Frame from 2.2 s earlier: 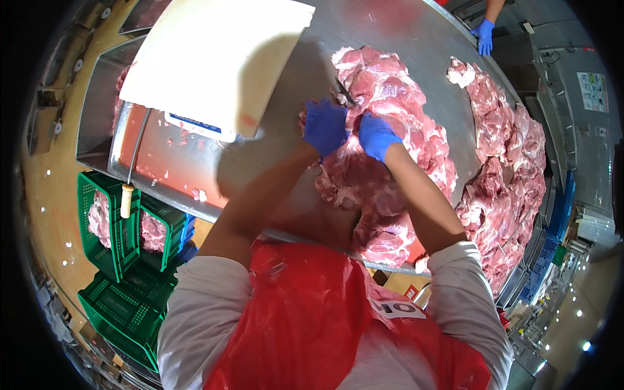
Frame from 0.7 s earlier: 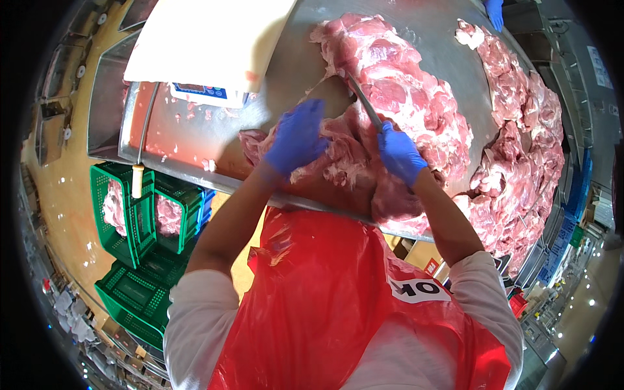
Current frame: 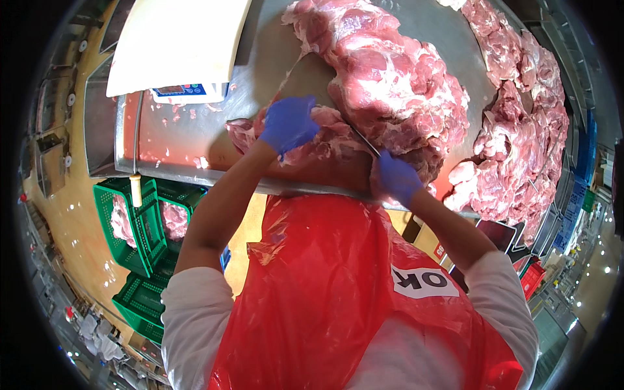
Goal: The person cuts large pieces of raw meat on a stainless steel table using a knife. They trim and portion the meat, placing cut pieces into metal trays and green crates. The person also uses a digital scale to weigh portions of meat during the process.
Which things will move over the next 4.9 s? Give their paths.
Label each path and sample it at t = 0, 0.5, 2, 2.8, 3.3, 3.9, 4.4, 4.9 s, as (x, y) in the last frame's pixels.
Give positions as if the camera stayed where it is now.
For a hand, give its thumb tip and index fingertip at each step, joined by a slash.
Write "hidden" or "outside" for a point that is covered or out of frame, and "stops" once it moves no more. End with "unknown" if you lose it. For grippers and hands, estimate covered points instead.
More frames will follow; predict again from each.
long black-handled knife: (371, 148) (339, 107) (446, 169) (412, 160) (444, 110) (462, 145) (425, 76) (417, 85)
large flat slab of raw meat: (388, 88) (388, 88) (388, 88) (405, 89) (411, 77) (441, 62) stops
ragged strip of fatty meat: (297, 136) (333, 136) hidden hidden hidden hidden hidden hidden
left hand: (315, 124)/(307, 112) (322, 149)/(322, 129) outside (352, 60)/(352, 29) (344, 130)/(349, 126) (396, 34)/(416, 16) (391, 70)/(390, 44) (397, 79)/(409, 52)
right hand: (382, 170)/(384, 164) (355, 135)/(356, 132) (455, 152)/(449, 157) (406, 174)/(401, 176) (438, 115)/(431, 114) (458, 147)/(454, 151) (417, 86)/(422, 87) (408, 99)/(412, 99)

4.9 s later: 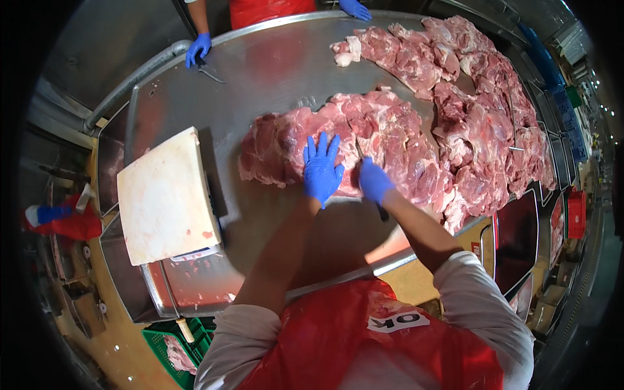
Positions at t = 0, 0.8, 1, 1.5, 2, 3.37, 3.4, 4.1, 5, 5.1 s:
long black-handled knife: (362, 156) (338, 141) (334, 162) (320, 124) (329, 184) (291, 133) (288, 133) (309, 188) (188, 157) (175, 154)
thick rounded portion of raw meat: hidden hidden hidden (266, 141) (263, 123) (268, 194) (268, 194) (283, 228) (313, 216) (278, 197)
left hand: (341, 166)/(337, 139) (322, 158)/(309, 133) (320, 162)/(306, 135) (311, 163)/(295, 138) (293, 132)/(278, 116) (265, 265)/(243, 258) (265, 263)/(243, 255) (259, 240)/(256, 227) (262, 243)/(227, 214) (213, 238)/(192, 212)
right hand: (361, 173)/(365, 169) (339, 161)/(346, 155) (331, 176)/(336, 171) (327, 146)/(330, 143) (329, 213)/(333, 206) (291, 129)/(290, 136) (288, 128)/(287, 134) (312, 194)/(305, 196) (360, 206)/(353, 187) (330, 182)/(321, 159)

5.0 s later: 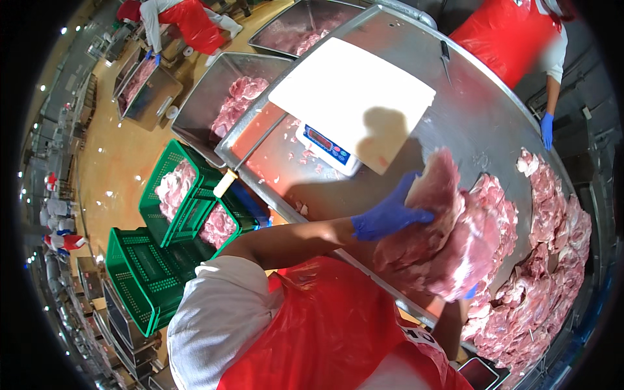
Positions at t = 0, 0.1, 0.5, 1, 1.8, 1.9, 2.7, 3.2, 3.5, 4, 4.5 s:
long black-handled knife: (429, 108) (425, 94) (403, 41) (407, 40) (334, 90) (331, 90) (336, 96) (334, 143) (334, 132) (321, 94) (377, 150)
thick rounded portion of raw meat: (444, 234) (452, 201) (389, 100) (377, 95) (368, 86) stops
triangular piece of raw meat: hidden hidden hidden hidden hidden hidden (313, 106) (305, 111) (303, 113) (289, 106) outside
left hand: (430, 215)/(423, 171) (425, 176)/(411, 140) (339, 98)/(363, 101) (315, 117)/(319, 85) (310, 122)/(311, 101) (308, 121)/(310, 102) (315, 130)/(317, 101) (301, 123)/(302, 107) (293, 114)/(292, 106) (277, 101)/(280, 98) outside
right hand: (464, 260)/(470, 245) (485, 229)/(491, 212) (406, 62)/(400, 57) (401, 40)/(403, 50) (337, 114)/(343, 110) (334, 113)/(339, 108) (332, 119)/(340, 123) (330, 162)/(340, 158) (333, 151)/(341, 148) (316, 116)/(325, 112) (382, 170)/(384, 171)

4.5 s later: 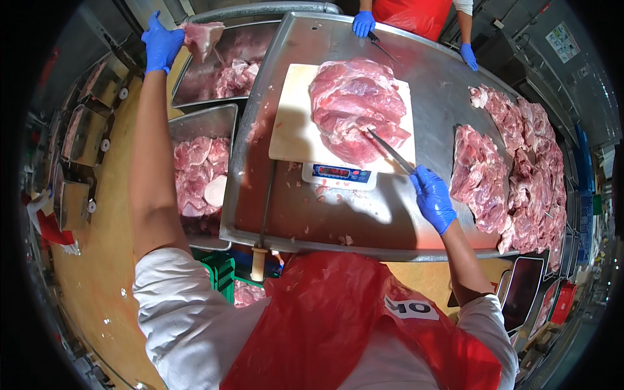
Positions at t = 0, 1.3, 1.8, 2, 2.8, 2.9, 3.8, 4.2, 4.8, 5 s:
long black-handled knife: (402, 162) (352, 139) (411, 166) (343, 144) (360, 173) (343, 163) (430, 178) (457, 234) (405, 175) (395, 163)
thick rounded portion of raw meat: (358, 107) (358, 107) (358, 107) (358, 107) (358, 107) (358, 107) (358, 107) (362, 114) (370, 122) (367, 135)
small slice of raw meat: hidden (347, 148) (348, 163) (344, 165) (314, 166) (318, 171) hidden hidden hidden hidden
left hand: (172, 26)/(168, 19) (360, 171)/(356, 160) (350, 189)/(345, 176) (347, 188)/(344, 177) (296, 171)/(301, 156) (294, 177)/(300, 162) (330, 57)/(325, 54) (377, 64)/(371, 71) (350, 101)/(364, 86) (353, 160)/(365, 144)
right hand: (415, 177)/(416, 176) (377, 154)/(374, 146) (437, 180)/(432, 171) (366, 158)/(364, 150) (372, 194)/(372, 183) (355, 182)/(353, 174) (422, 191)/(417, 198) (450, 243)/(443, 248) (400, 183)/(393, 178) (389, 170)/(382, 165)

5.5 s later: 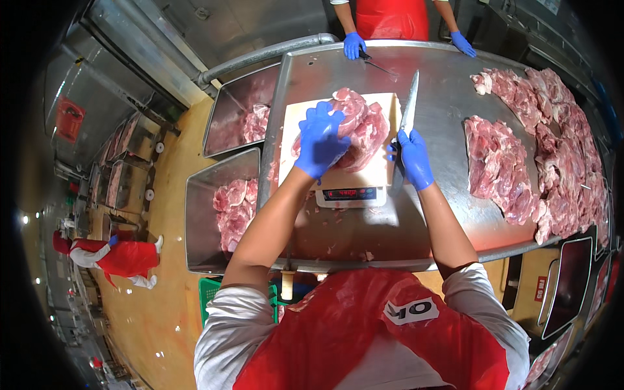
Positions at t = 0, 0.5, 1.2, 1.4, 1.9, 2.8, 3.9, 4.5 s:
long black-handled knife: (407, 124) (367, 115) (342, 148) (337, 149) (373, 153) (307, 149) (354, 185) (337, 210)
thick rounded portion of raw meat: (351, 132) (352, 137) (344, 131) (345, 131) (314, 152) stops
thick chunk of raw meat: hidden hidden hidden hidden (291, 149) (277, 167) (263, 196) (250, 185)
left hand: (347, 134)/(341, 120) (333, 139)/(326, 126) (325, 136)/(317, 126) (322, 133)/(316, 121) (276, 145)/(280, 138) (257, 176)/(263, 160) (244, 199)/(240, 188) (213, 194)/(214, 172)
right hand: (398, 131)/(394, 133) (359, 109)/(360, 116) (344, 149)/(344, 153) (342, 155)/(338, 158) (375, 162)/(382, 163) (317, 166)/(324, 159) (377, 194)/(381, 190) (352, 225)/(352, 218)

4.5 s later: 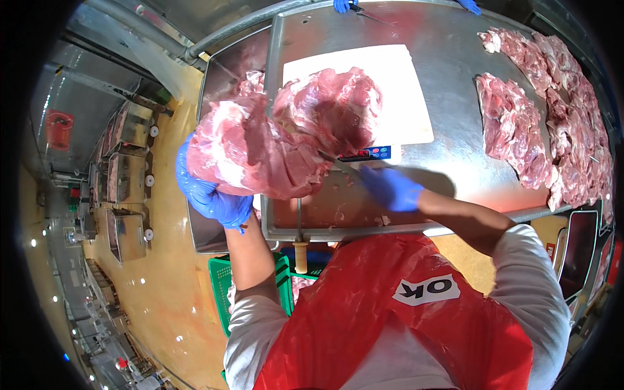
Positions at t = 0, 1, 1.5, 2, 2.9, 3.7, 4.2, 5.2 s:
long black-handled knife: (351, 172) (420, 150) (387, 134) (416, 94) (427, 108) (379, 111) (386, 163) (464, 145)
thick rounded portion of raw meat: (329, 109) (329, 109) (331, 113) (361, 98) (355, 86) (349, 97) (333, 96) (333, 96)
thick chunk of raw meat: (252, 151) (161, 69) hidden hidden hidden hidden hidden hidden
small fatty meat trimming: hidden hidden hidden hidden hidden hidden (288, 44) (199, 54)
left hand: (208, 167)/(206, 141) (118, 38)/(106, 44) (285, 83)/(296, 87) (344, 96)/(333, 69) (335, 92)/(348, 80) (344, 77)/(338, 84) (317, 51)/(313, 55) (178, 56)/(179, 59)
right hand: (369, 187)/(368, 180) (420, 165)/(422, 172) (385, 147)/(381, 137) (411, 97)/(405, 102) (422, 114)/(414, 114) (371, 114)/(380, 123) (400, 162)/(404, 161) (462, 150)/(459, 155)

